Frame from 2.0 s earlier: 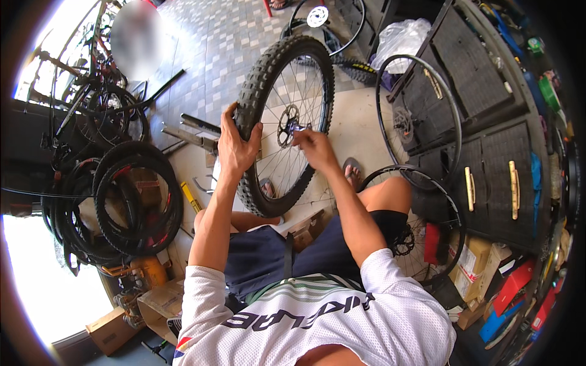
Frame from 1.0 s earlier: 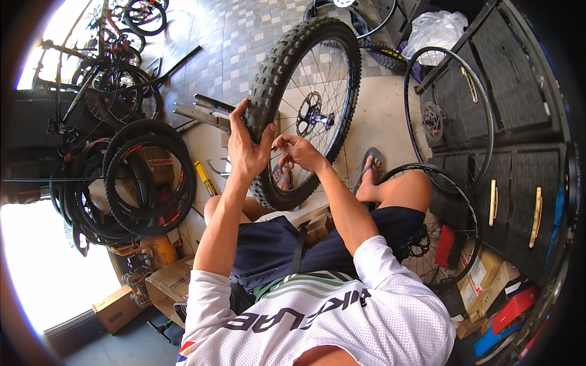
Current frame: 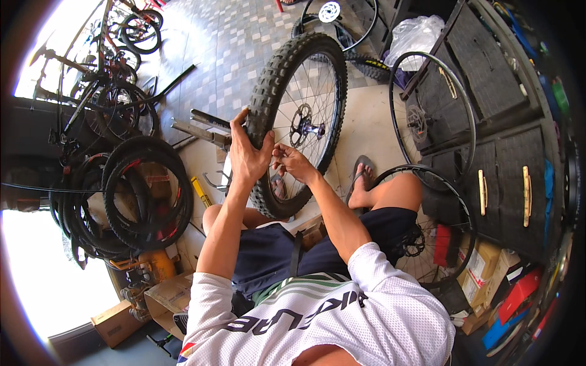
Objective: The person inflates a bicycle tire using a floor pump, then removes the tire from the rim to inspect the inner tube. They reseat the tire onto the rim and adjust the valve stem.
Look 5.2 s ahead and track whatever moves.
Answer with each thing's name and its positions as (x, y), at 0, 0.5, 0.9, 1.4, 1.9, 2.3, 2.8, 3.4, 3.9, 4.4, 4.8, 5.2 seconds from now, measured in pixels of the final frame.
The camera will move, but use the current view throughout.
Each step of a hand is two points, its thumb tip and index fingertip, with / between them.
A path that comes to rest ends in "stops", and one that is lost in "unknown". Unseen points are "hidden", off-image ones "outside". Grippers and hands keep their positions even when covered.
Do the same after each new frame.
bicycle wheel with knobby tire and purple hub: (302, 126) (293, 130) (294, 133) (303, 127) (316, 104) (279, 9) (314, 103) (294, 22) (249, 32) (326, 80) (305, 129) (283, 65)
left hand: (271, 133)/(242, 110) (272, 129)/(248, 123) (284, 123)/(257, 114) (304, 87)/(257, 70) (309, 86)/(331, 77) unknown
right hand: (272, 152)/(270, 155) (324, 142)/(330, 132) (335, 171)/(348, 153) (403, 201)/(424, 184) (358, 203)/(387, 178) (390, 136)/(396, 127) (454, 39)/(441, 60) unknown

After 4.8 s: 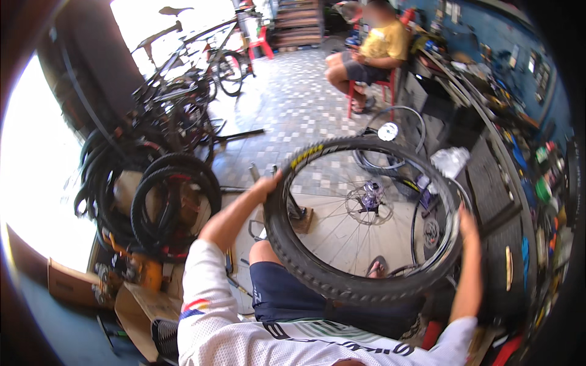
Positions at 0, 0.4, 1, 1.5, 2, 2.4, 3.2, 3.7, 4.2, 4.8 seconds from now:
bicycle wheel with knobby tire and purple hub: (366, 210) (375, 159) (388, 170) (382, 185) (372, 183) (368, 179) (377, 178) (372, 182) (378, 183) (362, 180)
left hand: (300, 161)/(303, 177) (269, 162)/(272, 142) (292, 117)/(293, 137) (325, 189)/(332, 198) (283, 185)/(296, 191) (352, 170)/(352, 139) (348, 147)/(363, 112) (358, 159)/(365, 135) (369, 156)/(384, 121) (361, 162)/(370, 140)
right hand: (479, 199)/(476, 202) (484, 178)/(490, 177) (476, 218)/(481, 218) (399, 173)/(409, 147) (387, 167)/(397, 144) (380, 175)/(387, 148) (398, 173)/(408, 143) (414, 220)/(427, 201) (401, 179)/(410, 153) (404, 224)/(416, 209)

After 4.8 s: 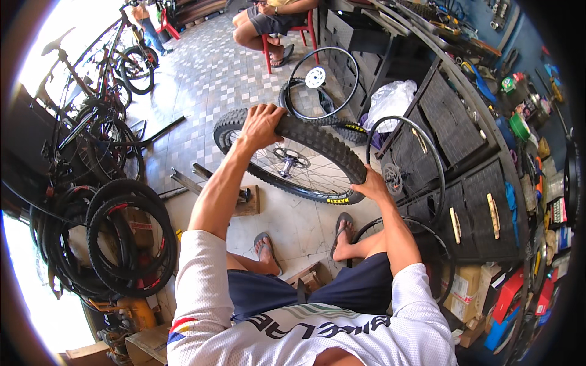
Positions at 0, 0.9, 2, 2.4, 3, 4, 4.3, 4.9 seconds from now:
bicycle wheel with knobby tire and purple hub: (289, 157) (282, 159) (288, 162) (288, 148) (290, 160) (346, 144) (366, 142) (377, 149)
left hand: (281, 139)/(285, 111) (266, 142)/(265, 114) (275, 152)/(280, 125) (222, 133)/(225, 101) (255, 140)/(257, 111) (361, 108)/(380, 109) (378, 123)/(392, 124) (387, 132)/(415, 128)
right hand: (351, 189)/(360, 168) (346, 172)/(361, 136) (344, 176)/(356, 145) (324, 133)/(326, 101) (342, 167)/(357, 128) (363, 216)/(386, 207) (392, 214)/(408, 204) (436, 255)/(452, 247)

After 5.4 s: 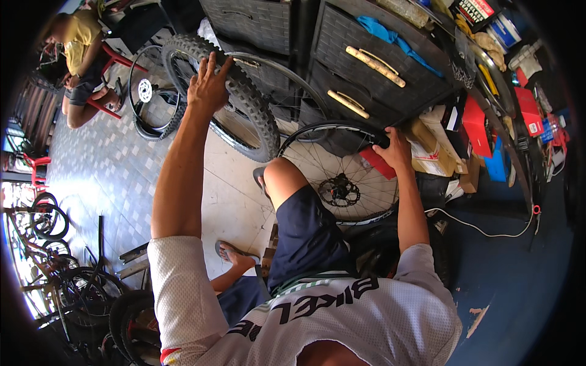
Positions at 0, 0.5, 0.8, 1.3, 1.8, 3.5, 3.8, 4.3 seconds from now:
metal truing stand with wooden base: (137, 261) (137, 261) (137, 261) (137, 261) (154, 266) (218, 207) (213, 208) (216, 201)
left hand: (217, 88)/(231, 56) (226, 138)/(257, 124) (245, 230)/(235, 170) (172, 233)/(203, 197) (142, 266)/(141, 263) (228, 223)/(217, 216) (246, 231)/(233, 221) (232, 224)/(230, 218)
right hand: (375, 146)/(388, 128) (269, 193)/(269, 135) (216, 158)/(212, 149) (203, 210)/(187, 194) (254, 184)/(265, 182) (346, 170)/(347, 161) (357, 163)/(356, 156) (369, 165)/(368, 164)

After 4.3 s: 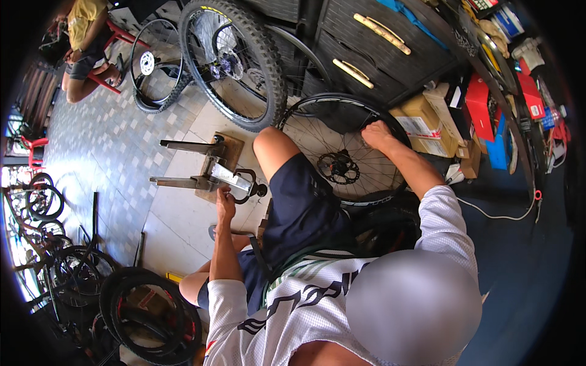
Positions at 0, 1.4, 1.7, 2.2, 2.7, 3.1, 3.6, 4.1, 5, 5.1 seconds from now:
tireless black spoked wheel with disc rotor: (341, 158) (79, 208) (73, 189) (119, 144) (156, 123) (129, 186) (145, 197) (138, 214) (135, 218) (131, 209)
left hand: (228, 195)/(227, 188) (268, 191)/(221, 172) (213, 171)/(177, 169) (183, 153)/(163, 161) (179, 162)/(169, 166) (176, 198)/(170, 199) (190, 202)/(181, 199) (191, 204)/(179, 202) (185, 206)/(176, 203) (181, 207)/(172, 204)

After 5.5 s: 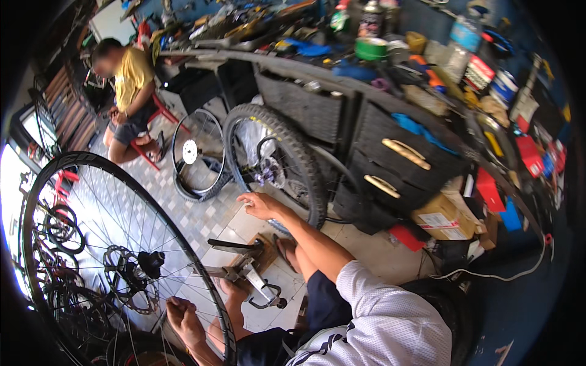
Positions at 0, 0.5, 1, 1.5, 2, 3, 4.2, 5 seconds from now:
tireless black spoked wheel with disc rotor: (131, 273) (128, 306) (172, 294) (200, 275) (222, 295) (248, 295) (248, 283) (250, 283)
small blue tool: hidden hidden hidden hidden (264, 26) (279, 234) (282, 231) (288, 233)
left hand: (192, 307)/(179, 302) (182, 346)/(171, 340) (195, 340)/(177, 333) (211, 326)/(196, 319) (236, 330)/(221, 331) (247, 322)/(236, 317) (242, 312)/(230, 301) (245, 313)/(232, 300)
right hand: (250, 210)/(242, 200) (393, 143)/(388, 128) (419, 53)/(415, 47) (318, 41)/(307, 29) (262, 29)/(259, 18) (277, 236)/(273, 227) (277, 234)/(276, 225) (281, 235)/(280, 227)

